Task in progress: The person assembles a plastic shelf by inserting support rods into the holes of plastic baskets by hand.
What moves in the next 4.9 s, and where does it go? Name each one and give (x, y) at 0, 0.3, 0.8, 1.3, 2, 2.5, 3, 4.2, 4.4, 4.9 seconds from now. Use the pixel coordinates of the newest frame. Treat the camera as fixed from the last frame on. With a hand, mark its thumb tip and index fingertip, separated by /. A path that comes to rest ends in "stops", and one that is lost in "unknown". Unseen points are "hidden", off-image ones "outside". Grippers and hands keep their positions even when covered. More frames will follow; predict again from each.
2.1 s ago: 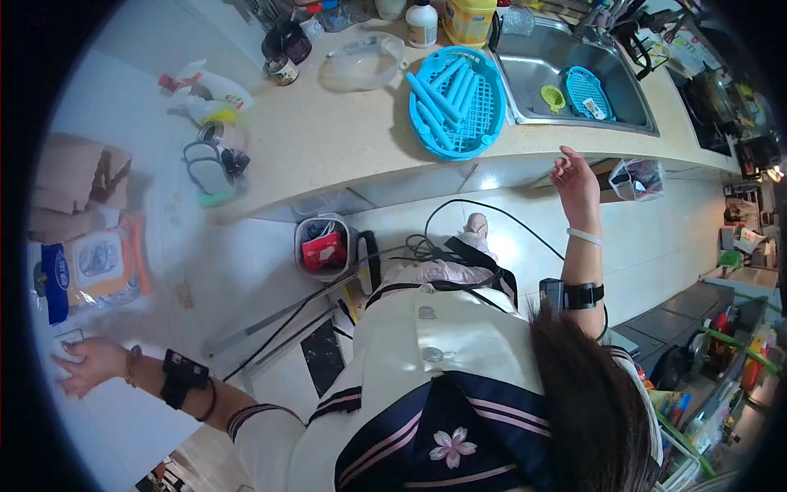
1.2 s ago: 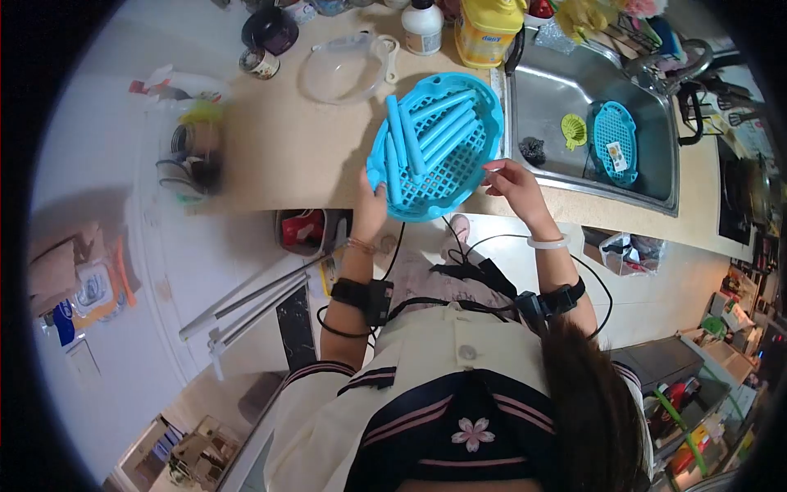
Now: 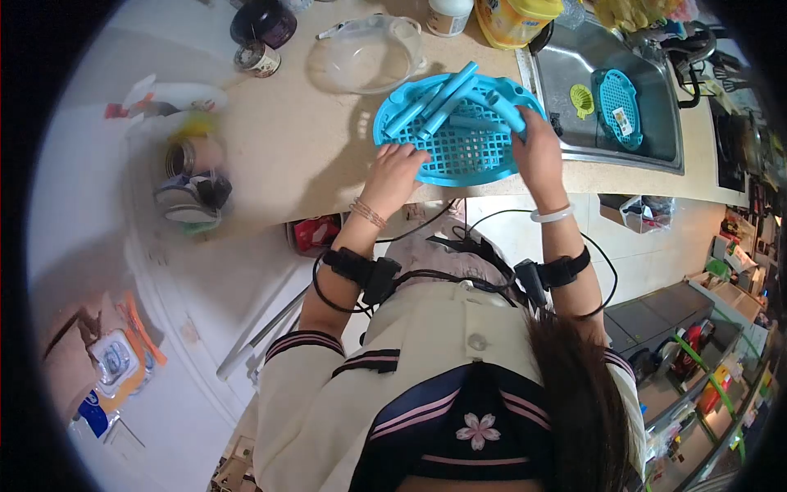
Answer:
small white printed packet: (622, 121) (622, 121) (622, 121) (622, 121) (622, 121) (622, 121) (622, 121) (639, 116) (706, 109) hidden
bunch of blue plastic rods: (434, 102) (453, 96) (451, 88) (321, 139) (333, 119) stops
bunch of blue plastic rods: (498, 113) (479, 114) (524, 90) (495, 111) (358, 118) (348, 116) stops
left hand: (421, 189)/(427, 158) (454, 134)/(440, 101) (441, 114)/(431, 94) (341, 134)/(330, 127) (347, 139)/(333, 118) (367, 127)/(346, 103) (443, 109)/(421, 85) (606, 143)/(600, 130) (619, 136)/(616, 118) (656, 119)/(648, 97)
right hand: (512, 133)/(518, 110) (496, 135)/(497, 113) (524, 117)/(538, 107) (489, 110)/(477, 109) (350, 129)/(360, 120) (587, 136)/(576, 125) (654, 161)/(650, 157) (639, 112)/(639, 112) (709, 112)/(705, 102) unknown

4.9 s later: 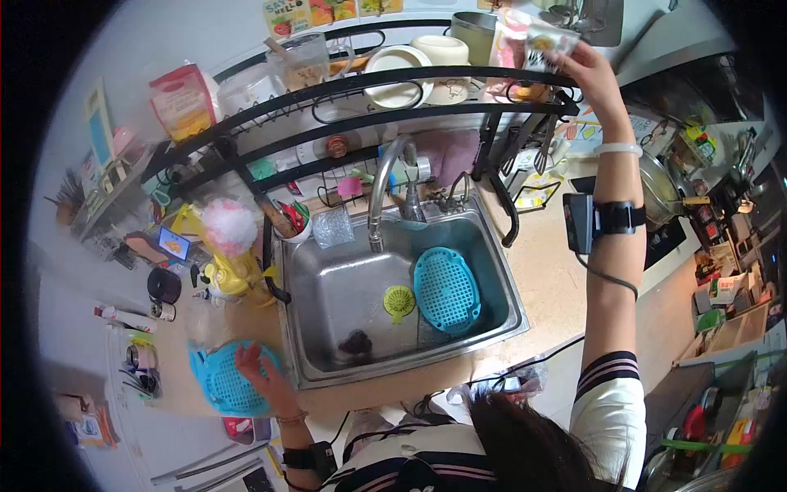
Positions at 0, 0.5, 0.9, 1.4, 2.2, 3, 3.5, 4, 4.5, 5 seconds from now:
blue oval lattice basket: (240, 379) (240, 379) (240, 379) (240, 379) (244, 376) (180, 392) (190, 408) (179, 391) (168, 387) (168, 387)
blue oval lattice basket with short feet: (446, 290) (446, 290) (447, 290) (431, 270) (397, 329) (290, 351) (270, 340) (278, 342) (260, 338) (248, 349)
left hand: (263, 356)/(242, 345) (258, 380)/(239, 373) (262, 403)/(246, 396) (255, 406)/(247, 403) (235, 404)/(235, 402) (167, 408)/(169, 403) (171, 418)/(175, 417) (169, 390)/(158, 384) (191, 368)/(184, 356) (182, 363)/(180, 355)
right hand: (549, 54)/(547, 47) (481, 226)/(476, 213) (469, 311)/(473, 309) (468, 272)/(461, 263) (428, 328)/(424, 323) (293, 364)/(294, 354) (263, 354)/(264, 340) (270, 352)/(273, 338) (258, 354)/(250, 338) (242, 398)/(230, 379)

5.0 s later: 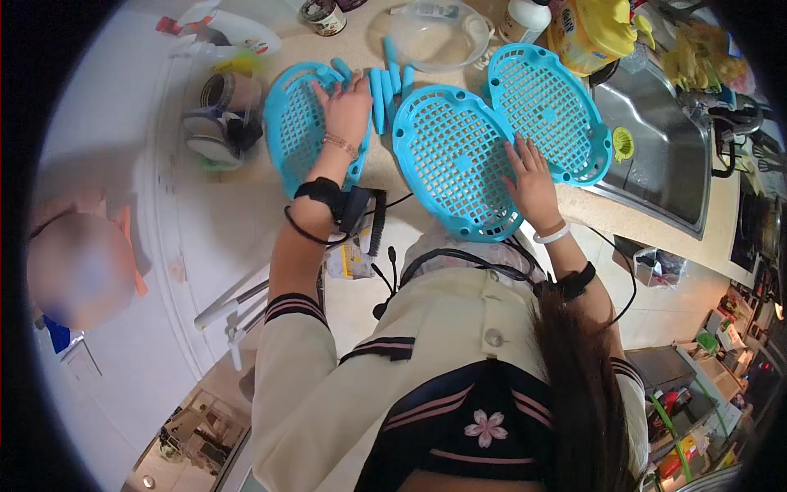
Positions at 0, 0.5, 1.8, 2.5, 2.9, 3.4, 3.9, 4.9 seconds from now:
blue plastic support rod: (346, 74) (439, 102) (463, 70) (457, 76) (460, 72) (470, 74) stops
blue plastic support rod: hidden hidden hidden hidden (401, 71) (367, 86) (380, 120) (396, 119)
left hand: (365, 93)/(364, 78) (391, 122)/(400, 105) (406, 141)/(404, 108) (409, 138)/(406, 105) (399, 76)/(391, 68) (380, 88)/(366, 84) (387, 126)/(379, 117) (395, 126)/(389, 113)
right hand: (508, 176)/(511, 142) (477, 132)/(476, 113) (446, 82)/(454, 68) (449, 73)/(451, 53) (451, 68)/(456, 54) (482, 106)/(484, 92) (443, 101)/(438, 97) (371, 86)/(385, 73)

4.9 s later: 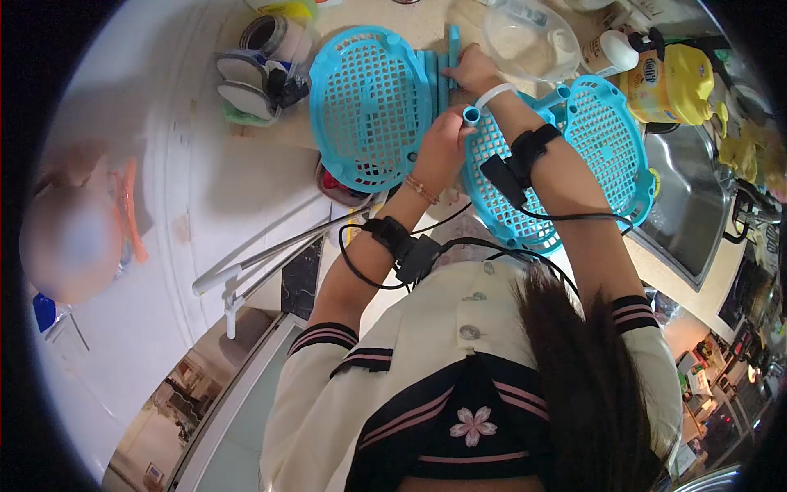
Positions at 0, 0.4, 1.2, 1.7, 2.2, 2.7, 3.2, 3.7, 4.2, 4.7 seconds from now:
blue oval lattice basket: (514, 178) (514, 178) (521, 169) (526, 164) (529, 154) (537, 147) (537, 147) (537, 147) (537, 147) (513, 136)
blue plastic support rod: (555, 98) (555, 98) (555, 98) (572, 93) (565, 80) (611, 111) (611, 111) (611, 111) (611, 111) (546, 69)
blue plastic support rod: (471, 118) (479, 122) (478, 99) (487, 95) (480, 88) (543, 123) (543, 123) (543, 123) (543, 123) (468, 88)
blue plastic support rod: (454, 55) (474, 38) (528, 247) (509, 246) (521, 220) (519, 206) (518, 193) (518, 193) (518, 193) (507, 187)
blue plastic support rod: hidden hidden hidden (445, 78) (442, 97) (561, 196) (592, 168) (592, 167) (584, 161) (581, 159)
left hand: (471, 127)/(468, 111) (483, 134)/(475, 116) (467, 134)/(465, 111) (452, 122)/(451, 98) (457, 128)/(437, 123) (519, 230)/(524, 207) outside outside (515, 219)/(535, 178) (507, 201)/(510, 188)
right hand: (441, 70)/(459, 62) (462, 51)/(473, 46) (519, 254)/(519, 237) (514, 245)/(506, 233) (518, 228)/(514, 212) (585, 215)/(573, 189) (588, 171)/(594, 167) (583, 168)/(589, 163) (574, 169)/(582, 163) (567, 168)/(578, 159)

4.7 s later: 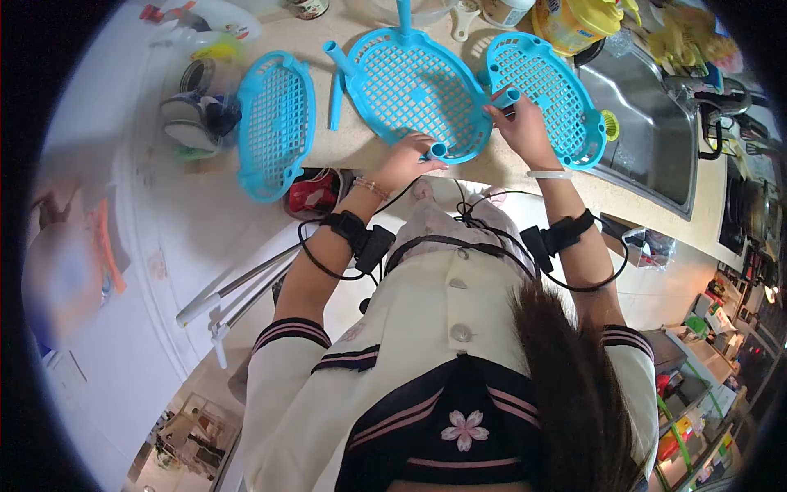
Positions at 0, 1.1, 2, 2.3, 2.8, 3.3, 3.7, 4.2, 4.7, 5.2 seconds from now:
blue oval lattice basket: (417, 96) (418, 98) (420, 116) (420, 116) (420, 116) (420, 116) (420, 116) (420, 116) (420, 116) (416, 105)
blue oval lattice basket with short feet: (546, 100) (545, 100) (678, 114) (654, 129) (450, 64) (450, 60) (456, 68) (480, 37) (628, 95) (594, 175)
blue plastic support rod: (405, 17) (405, 16) (356, 54) (356, 54) (356, 54) (356, 54) (356, 54) (356, 54) (356, 54) (365, 35)
blue plastic support rod: (339, 59) (340, 58) (343, 127) (343, 127) (344, 123) (345, 119) (353, 121) (357, 121) (358, 120) (351, 111)
blue plastic support rod: (437, 151) (434, 148) (494, 144) (494, 144) (494, 144) (494, 144) (494, 144) (494, 144) (494, 144) (502, 137)
blue plastic support rod: (503, 102) (501, 107) (500, 70) (500, 70) (500, 70) (500, 70) (500, 70) (500, 70) (500, 70) (506, 67)
left hand: (441, 165)/(440, 152) (447, 169)/(445, 154) (441, 152)/(447, 123) (343, 122)/(332, 92) (360, 129)/(359, 113) (351, 128)/(346, 108) (359, 134)/(346, 104) (363, 135)/(348, 102) (344, 154)/(323, 127) (358, 125)/(351, 118)
right hand: (486, 111)/(495, 101) (587, 135)/(602, 140) (713, 198)/(723, 196) (712, 198)/(724, 197) (567, 53)/(577, 34) (542, 61)/(544, 39) (551, 68)/(555, 45) (577, 58)/(582, 41) (664, 171)/(673, 161) (644, 218)/(648, 210)

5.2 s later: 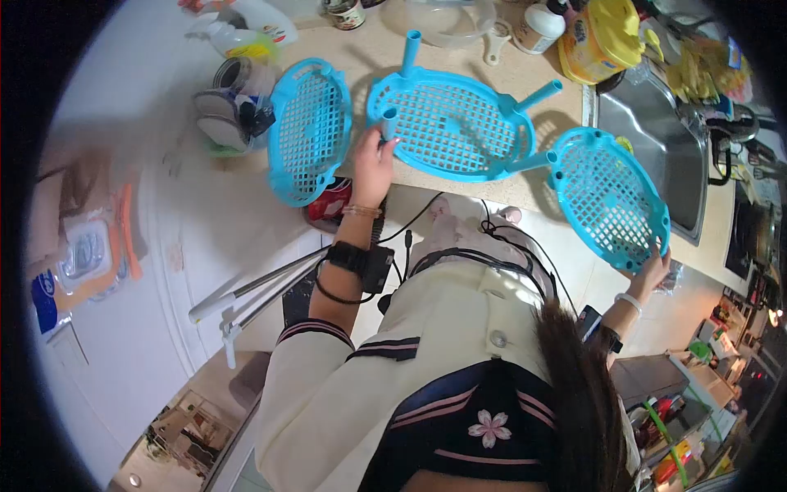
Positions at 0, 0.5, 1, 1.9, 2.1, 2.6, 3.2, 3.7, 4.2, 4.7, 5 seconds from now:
blue oval lattice basket: (309, 132) (309, 132) (309, 132) (305, 133) (296, 129) (258, 189) (288, 254) (323, 283) (521, 152) (564, 224) (550, 234)
blue oval lattice basket: (451, 125) (458, 107) (406, 92) (398, 57) stops
blue oval lattice basket with short feet: (610, 200) (542, 158) (522, 149) stops
blue plastic support rod: (409, 53) (348, 40) (304, 50) (342, 10) stops
blue plastic support rod: (390, 125) (330, 130) (315, 129) (320, 65) stops
blue plastic support rod: (531, 162) (542, 111) (514, 85) (463, 31) stops
blue plastic support rod: (539, 96) (539, 37) (479, 10) (443, 70) stops
blue plastic support rod: (355, 120) (355, 120) (355, 120) (355, 120) (355, 120) (350, 107) (346, 96) (411, 151) (616, 219) (639, 252) (690, 213)
left hand: (395, 140)/(389, 133) (370, 140)/(367, 131) (346, 142)/(339, 132) (333, 169)/(325, 159) (302, 183)/(292, 175) (261, 252)/(252, 235) (258, 292)/(261, 268) (362, 312)/(318, 293) (560, 243)/(505, 188) (599, 287)/(569, 247) (573, 286)/(540, 246)
right hand: (655, 243)/(659, 236) (594, 169)/(603, 160) (547, 150)/(544, 138) (460, 144)/(458, 118) (420, 171)/(398, 155) (360, 133)/(357, 126) (360, 124)/(352, 118) (400, 143)/(379, 123) (603, 225)/(598, 200) (630, 256)/(626, 239) (720, 202)/(715, 171)

